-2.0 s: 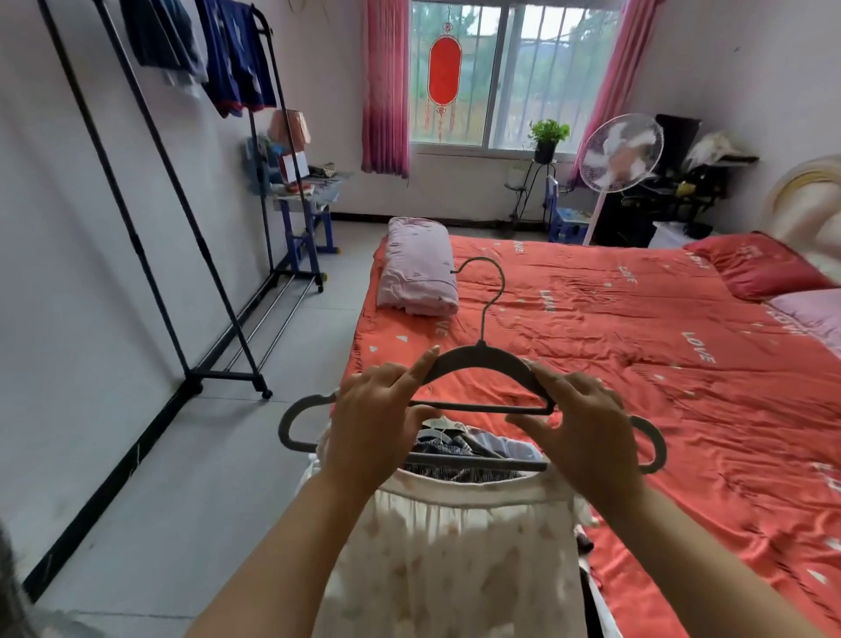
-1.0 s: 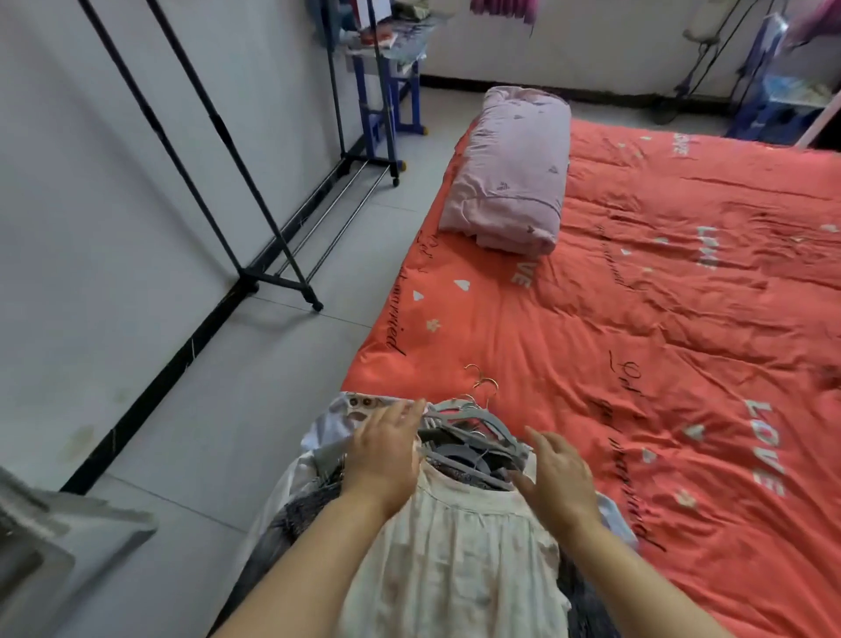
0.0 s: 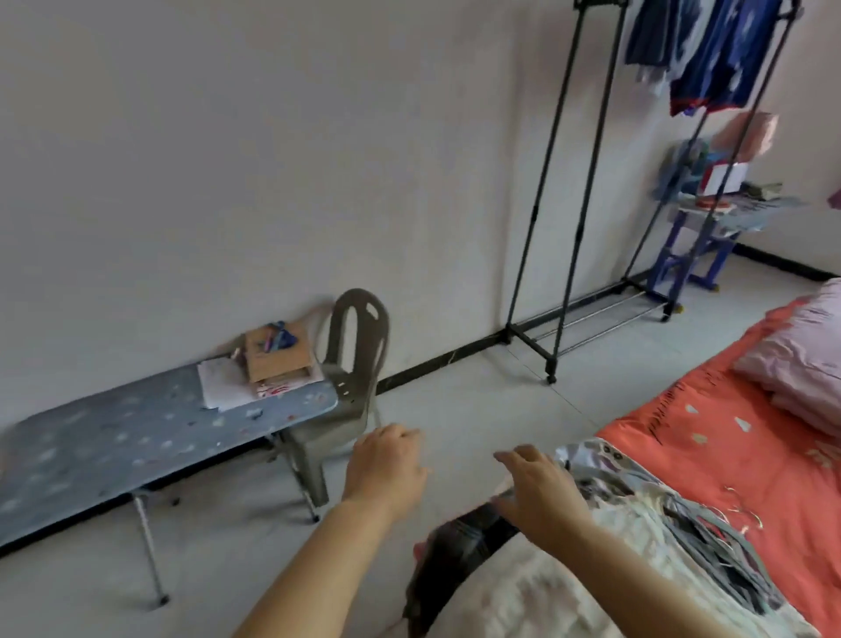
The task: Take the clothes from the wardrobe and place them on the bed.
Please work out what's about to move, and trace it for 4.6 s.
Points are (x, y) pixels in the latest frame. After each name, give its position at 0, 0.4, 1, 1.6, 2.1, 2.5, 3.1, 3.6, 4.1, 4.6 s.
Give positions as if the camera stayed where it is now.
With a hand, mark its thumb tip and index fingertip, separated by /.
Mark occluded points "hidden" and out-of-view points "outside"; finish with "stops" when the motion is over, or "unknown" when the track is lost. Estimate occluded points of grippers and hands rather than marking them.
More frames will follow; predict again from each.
left hand: (428, 456)/(424, 431) outside unknown
right hand: (486, 488)/(487, 439) outside unknown

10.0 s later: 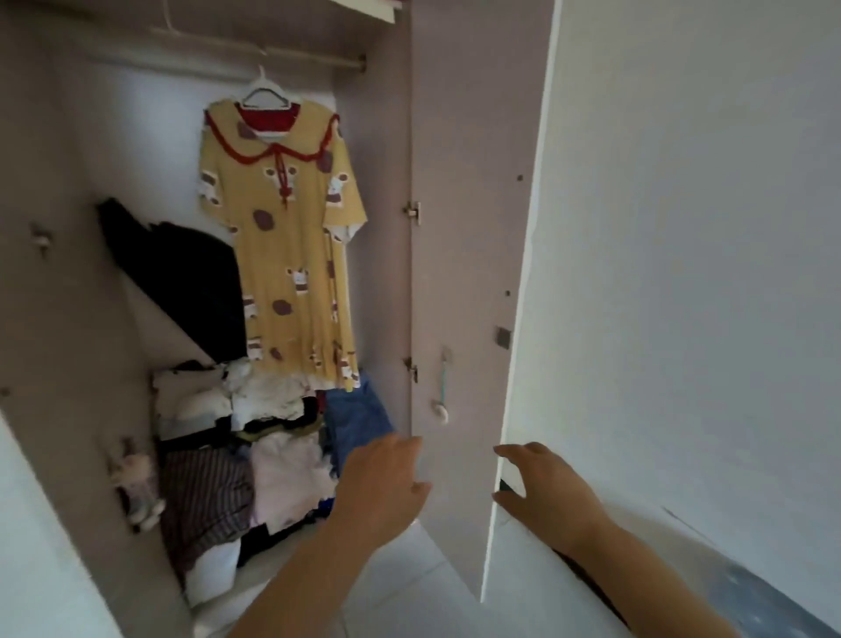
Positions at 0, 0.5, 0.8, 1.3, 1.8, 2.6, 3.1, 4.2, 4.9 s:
yellow red-trimmed dress on a hanger: (282, 243) (282, 243) (282, 243) (282, 243) (282, 243) (270, 176) (296, 236) (415, 384) hidden
left hand: (434, 467)/(425, 438) (315, 329)/(309, 307) (289, 268)/(285, 249) (275, 200)/(269, 181) (259, 147)/(250, 128) (238, 108)/(226, 87) (268, 175)/(268, 161) (412, 279)/(429, 265) unknown
right hand: (489, 483)/(489, 434) (350, 334)/(347, 308) (311, 273)/(309, 252) (284, 198)/(278, 179) (273, 126)/(264, 106) (259, 92)/(259, 78) (289, 173)/(289, 160) (443, 296)/(456, 272) unknown

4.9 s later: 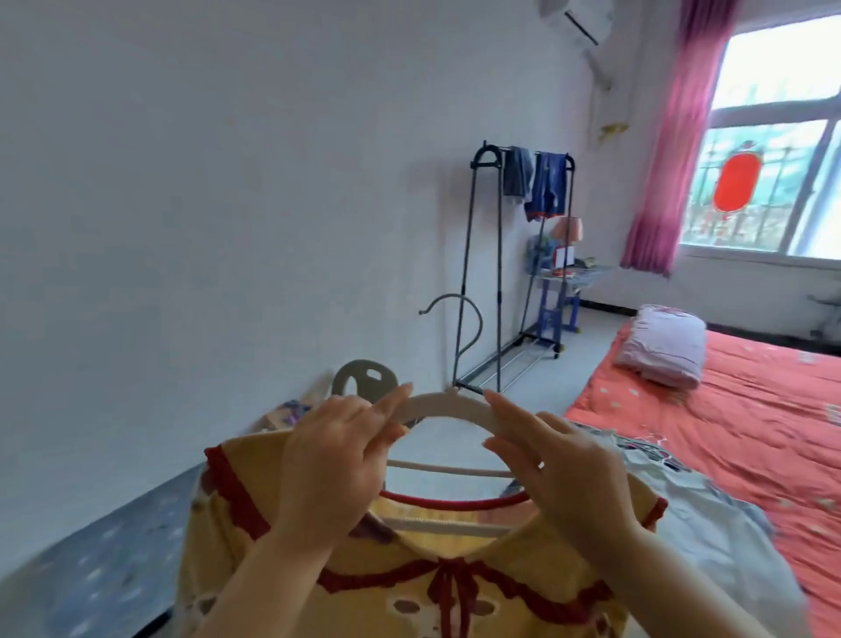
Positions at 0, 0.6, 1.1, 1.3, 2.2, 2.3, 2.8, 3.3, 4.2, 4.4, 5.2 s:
yellow red-trimmed dress on a hanger: (440, 599) (698, 550) (682, 494) (669, 486) (648, 550) (645, 547) (611, 522) stops
left hand: (408, 426)/(406, 381) (693, 387)/(699, 357) (673, 358)/(681, 336) (664, 358)/(671, 340) (643, 418)/(637, 405) (641, 413)/(636, 403) (574, 377)/(564, 368) (345, 476)/(311, 458) unknown
right hand: (488, 440)/(488, 386) (782, 401)/(776, 373) (726, 381)/(728, 357) (714, 379)/(714, 358) (682, 439)/(681, 432) (677, 435)/(676, 428) (604, 391)/(596, 377) (383, 454)/(356, 425) unknown

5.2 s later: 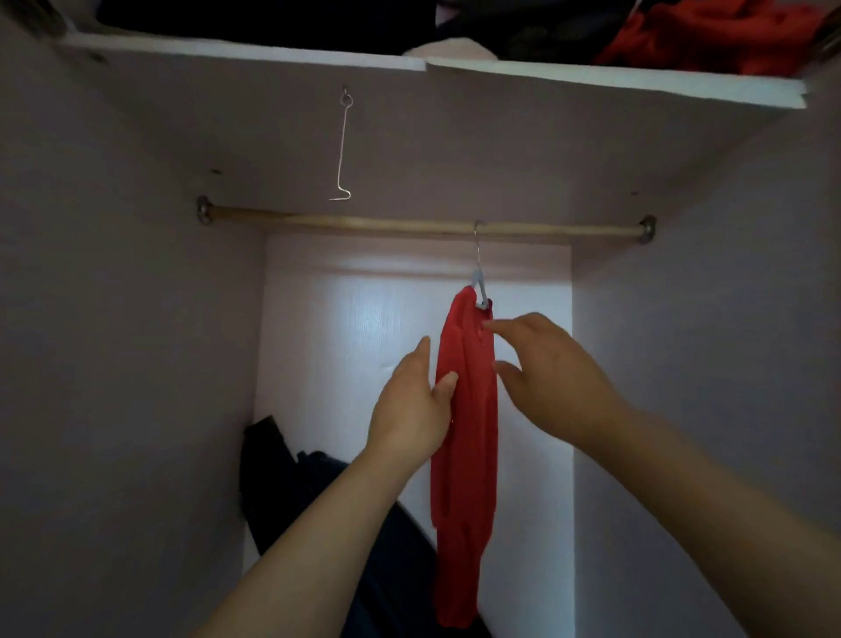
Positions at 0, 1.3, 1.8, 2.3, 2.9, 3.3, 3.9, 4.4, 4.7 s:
red top on a grey hanger: (465, 447) (489, 399) outside outside hidden hidden hidden hidden hidden
left hand: (454, 361)/(426, 321) (443, 323)/(429, 291) (487, 567)/(490, 518) outside unknown
right hand: (490, 353)/(477, 310) (491, 288)/(486, 264) (535, 564)/(520, 522) outside unknown

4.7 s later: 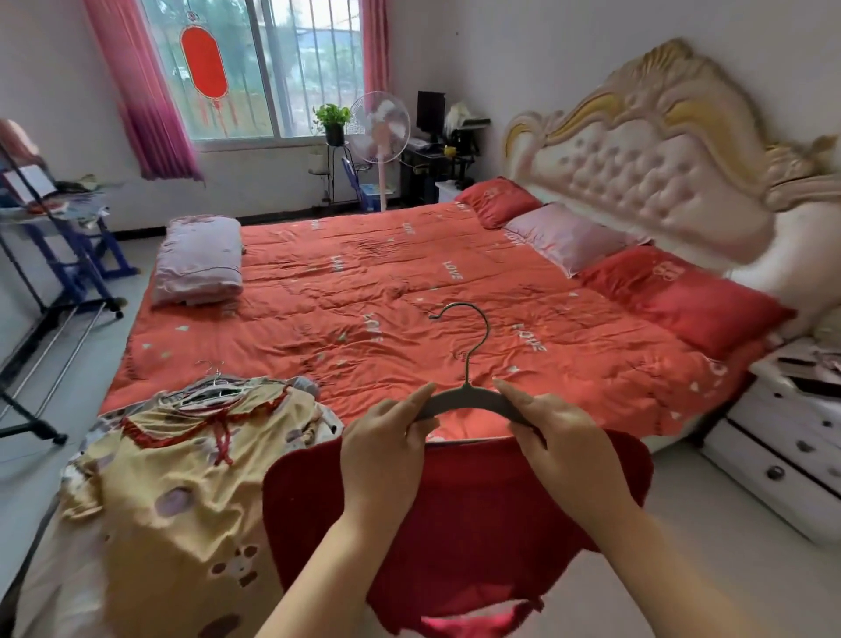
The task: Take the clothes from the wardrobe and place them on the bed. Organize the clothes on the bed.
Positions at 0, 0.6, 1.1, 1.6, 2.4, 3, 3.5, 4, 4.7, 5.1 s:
yellow red-trimmed dress on a hanger: (191, 526) (191, 526) (191, 526) (191, 526) (191, 526) (191, 526) (242, 494) (226, 460) (284, 390) (440, 397)
red top on a grey hanger: (460, 533) (425, 381) (403, 346) (391, 365) (334, 366) stops
left hand: (431, 419)/(431, 378) (407, 334)/(405, 317) (380, 313)/(377, 303) (360, 335)/(358, 327) (344, 359)/(337, 355) (247, 375)/(244, 367) (200, 399)/(193, 390) (187, 375)/(172, 361) (248, 320)/(242, 277) (422, 297)/(416, 267)
right hand: (512, 426)/(497, 377) (448, 336)/(436, 312) (412, 315)/(398, 297) (388, 334)/(377, 324) (369, 360)/(362, 352) (280, 370)/(275, 366) (229, 392)/(229, 382) (219, 371)/(212, 348) (299, 310)/(299, 276) (475, 313)/(479, 270)

